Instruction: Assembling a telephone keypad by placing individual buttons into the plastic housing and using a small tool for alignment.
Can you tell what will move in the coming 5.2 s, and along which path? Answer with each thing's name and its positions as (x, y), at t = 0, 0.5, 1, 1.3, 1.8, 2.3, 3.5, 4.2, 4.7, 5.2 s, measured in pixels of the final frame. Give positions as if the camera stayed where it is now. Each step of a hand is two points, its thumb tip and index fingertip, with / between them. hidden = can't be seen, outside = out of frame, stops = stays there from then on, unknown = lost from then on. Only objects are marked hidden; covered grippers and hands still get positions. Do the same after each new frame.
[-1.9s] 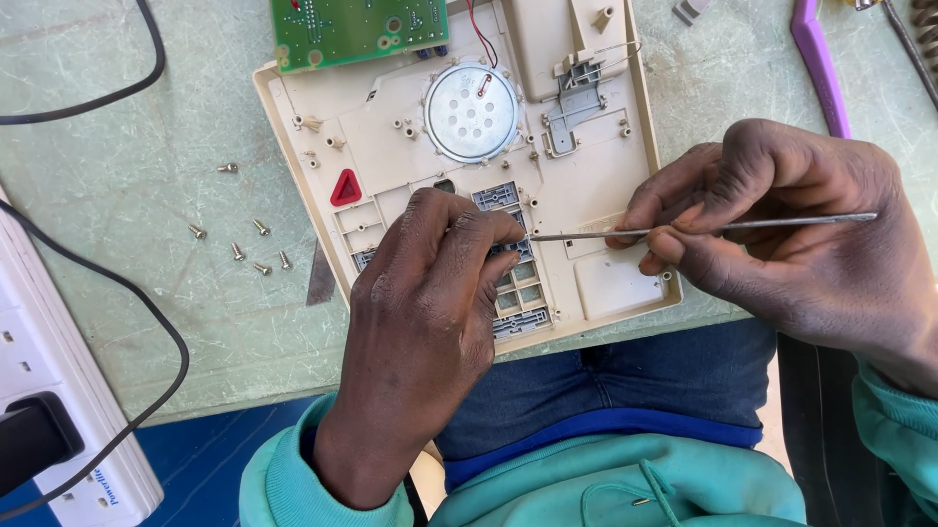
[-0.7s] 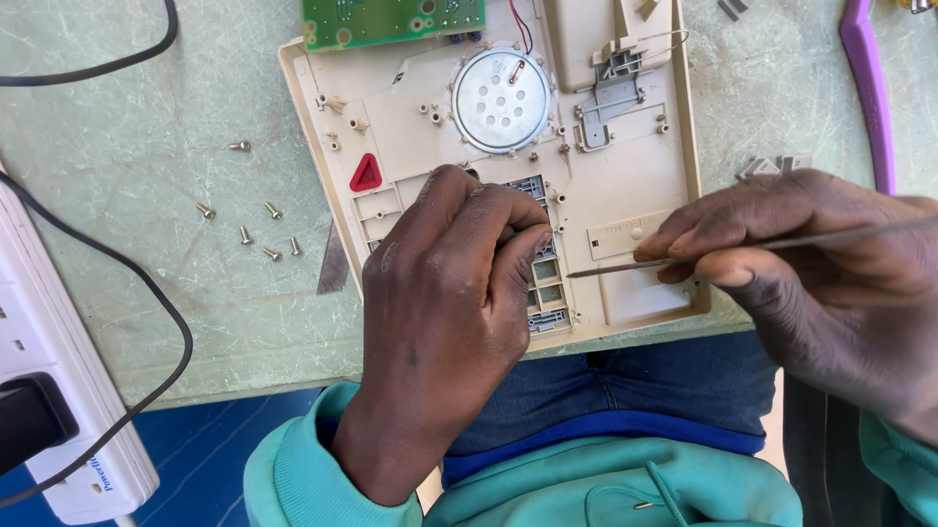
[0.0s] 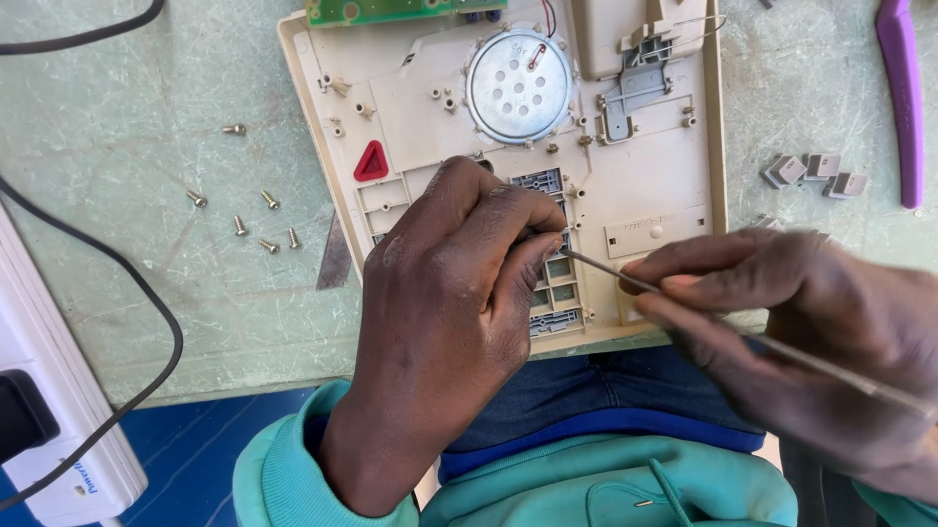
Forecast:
thin metal rod tool: (750, 334) (754, 292) (759, 290) (759, 290) (759, 313) (733, 344) (774, 267) (796, 255) (783, 256) (781, 237)
left hand: (547, 231)/(556, 230) (539, 233)/(560, 223) (560, 243)/(563, 222) (554, 230)/(557, 232) (540, 236)/(561, 227) (510, 246)/(563, 223) (544, 263)/(571, 212) (552, 228)/(564, 209) (547, 233)/(562, 221) (529, 255)/(566, 231)
right hand: (661, 314)/(697, 294) (687, 280)/(736, 272) (690, 282)/(740, 274) (675, 275)/(681, 282) (678, 298)/(716, 292) (643, 311)/(693, 315) (688, 268)/(729, 259) (725, 257)/(755, 231) (711, 241)/(685, 256) (701, 225)/(699, 242)

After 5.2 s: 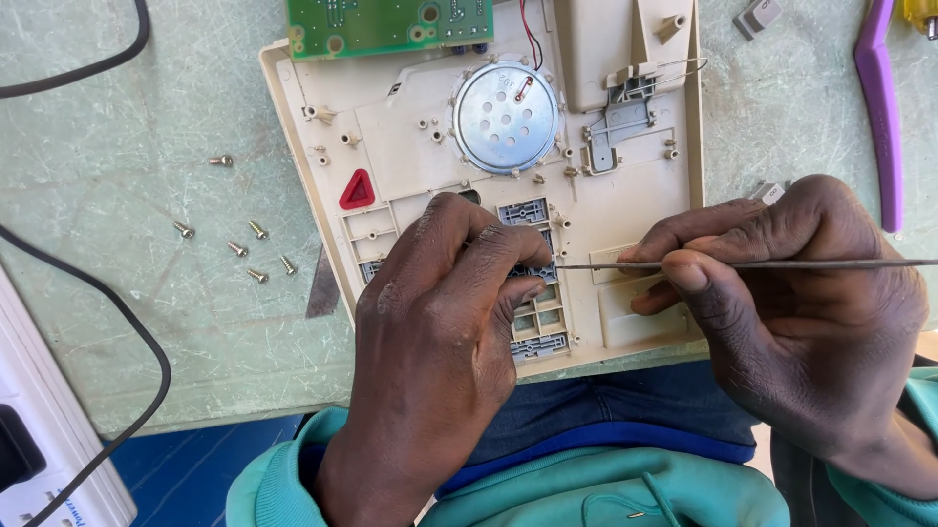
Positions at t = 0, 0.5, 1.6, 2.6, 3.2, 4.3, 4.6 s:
thin metal rod tool: (755, 265) (607, 362) (747, 307) (764, 306) (756, 312) (612, 293) (619, 281)
left hand: (510, 279)/(545, 259) (484, 294)/(550, 259) (553, 272)/(550, 254) (542, 278)/(552, 251) (536, 280)/(548, 285) (419, 285)/(461, 227) (418, 313)/(461, 234)
right hand: (678, 252)/(677, 268) (615, 389)/(585, 356) (677, 288)/(701, 290) (677, 292)/(723, 294) (688, 297)/(733, 291) (549, 306)/(537, 255) (539, 300)/(539, 258)

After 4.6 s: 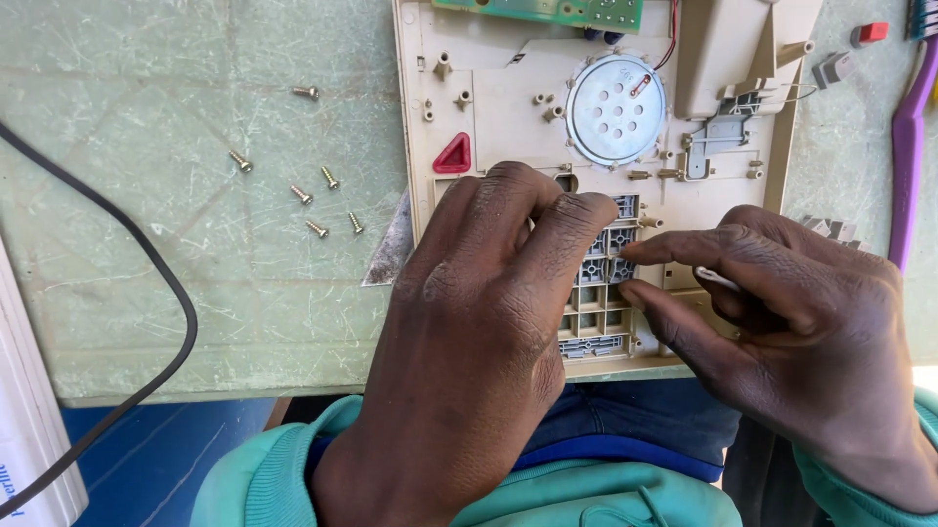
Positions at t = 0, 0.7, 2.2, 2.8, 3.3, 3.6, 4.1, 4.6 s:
thin metal rod tool: (718, 280) (693, 309) (837, 286) (857, 318) (851, 302) (835, 300) (862, 396) (703, 286)
small grey keypad button: (621, 269) (617, 274) (726, 313) (698, 320) (705, 338) (718, 358) (694, 321) (632, 262)
left hand: (515, 288)/(604, 206) (514, 292)/(600, 215) (719, 328)/(760, 286) (729, 349)/(716, 299) (728, 355)/(754, 322) (773, 389)/(755, 367) (734, 345)/(691, 331) (689, 304)/(633, 238)
right hand: (621, 293)/(631, 250) (624, 290)/(623, 260) (760, 300)/(696, 294) (708, 331)/(702, 291) (716, 343)/(700, 303) (728, 342)/(695, 314) (693, 358)/(730, 306) (647, 299)/(633, 247)

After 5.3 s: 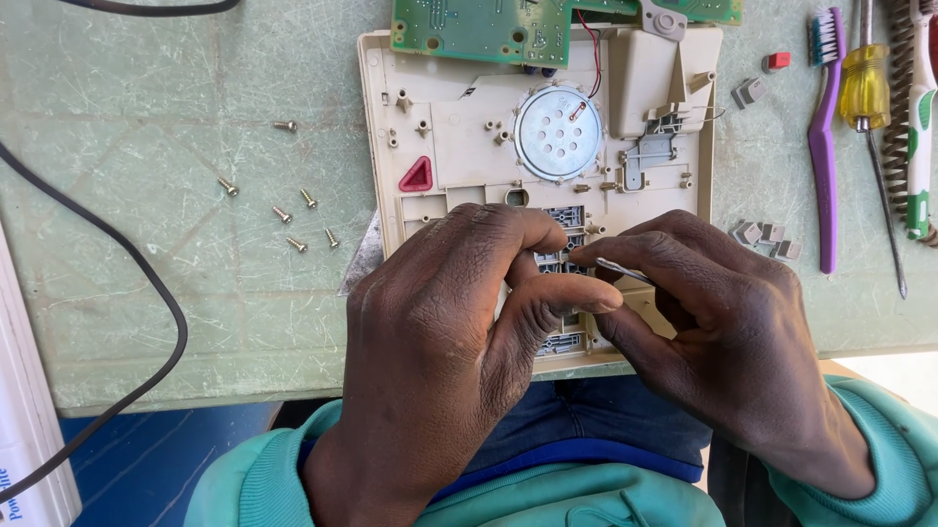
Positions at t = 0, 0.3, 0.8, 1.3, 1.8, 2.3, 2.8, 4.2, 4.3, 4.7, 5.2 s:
thin metal rod tool: (636, 275) (624, 280) (625, 281) (635, 275) (627, 285) (638, 268) (700, 254) (805, 278) (839, 292) (827, 319) (811, 355)
small grey keypad button: (576, 268) hidden hidden hidden hidden (577, 273) (588, 263) (572, 298) (588, 302) (679, 328) (672, 344)
left hand: (607, 284)/(558, 246) (597, 282)/(564, 255) (595, 278)/(559, 253) (596, 264)/(556, 250) (584, 252)/(556, 247) (565, 282)/(576, 250) (571, 275)/(578, 241) (589, 320)/(564, 267) (609, 327)/(582, 272) (657, 345)/(625, 301) (682, 361)/(643, 317)
right hand: (595, 301)/(583, 253) (593, 301)/(575, 257) (590, 295)/(577, 263) (589, 280)/(583, 269) (590, 290)/(585, 279) (579, 284)/(583, 277) (648, 259)/(600, 236) (749, 297)/(707, 292) (760, 325)/(734, 298) (771, 383)/(740, 349) (708, 377)/(701, 324)

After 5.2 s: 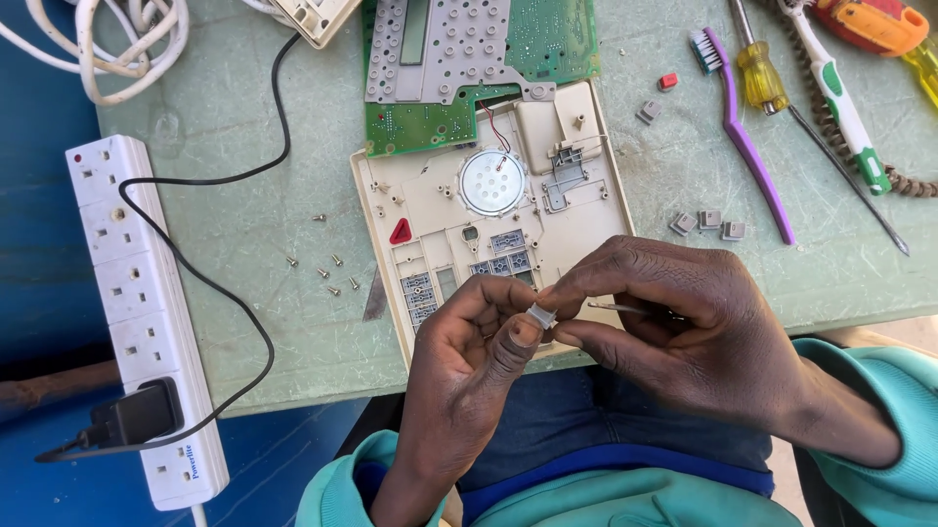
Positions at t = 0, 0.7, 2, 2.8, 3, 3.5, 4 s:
thin metal rod tool: (630, 309) (626, 304) (620, 291) (608, 263) (596, 251) (559, 268) (564, 261)
small grey keypad button: (539, 316) (542, 319) (530, 309) (531, 292) (518, 284) (496, 286) (505, 278)
left hand: (532, 324)/(544, 304) (550, 334)/(535, 307) (540, 319)/(526, 293) (520, 299)/(531, 259) (512, 299)/(521, 258) (505, 306)/(497, 248) (503, 308)/(497, 249)
right hand: (563, 335)/(546, 298) (564, 325)/(537, 298) (562, 322)/(530, 301) (544, 311)/(551, 297) (536, 291)/(538, 281) (516, 301)/(505, 270) (523, 294)/(524, 269)

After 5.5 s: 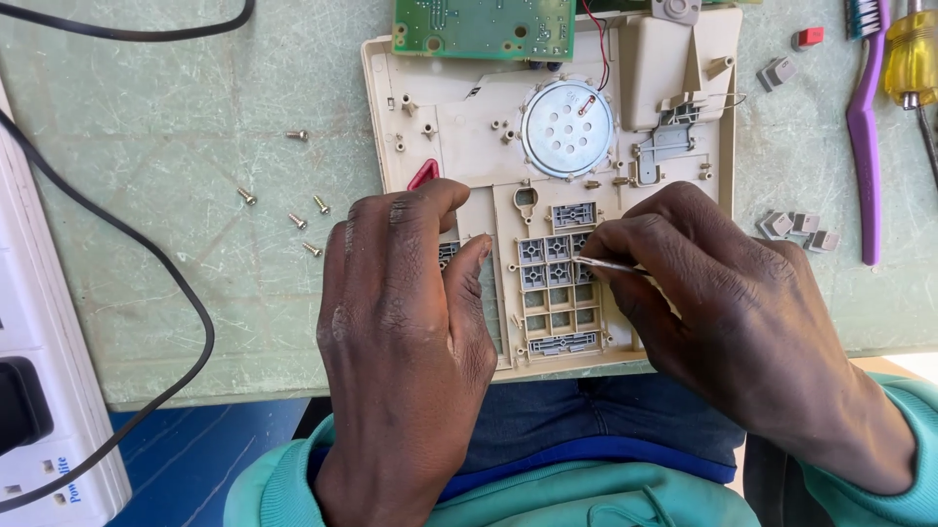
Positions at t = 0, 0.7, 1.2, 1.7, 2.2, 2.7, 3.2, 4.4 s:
thin metal rod tool: (630, 269) (578, 264) (625, 270) (702, 270) (791, 269) (815, 310) (812, 274) (820, 310)
small grey keypad button: (585, 272) (579, 275) (570, 281) (556, 291) (582, 280) (603, 271) (597, 269) (608, 264)
left hand: (474, 239)/(463, 195) (481, 245)/(475, 202) (473, 246)/(471, 202) (471, 253)/(458, 221) (569, 290)/(578, 281) (594, 296)/(606, 255) (593, 288)/(604, 243) (586, 272)/(610, 244)
right hand: (613, 271)/(595, 243) (622, 263)/(586, 234) (589, 278)/(583, 254) (694, 239)/(655, 216) (902, 265)/(817, 247) (786, 304)/(733, 286) (830, 265)/(763, 266) (800, 308)/(739, 282)

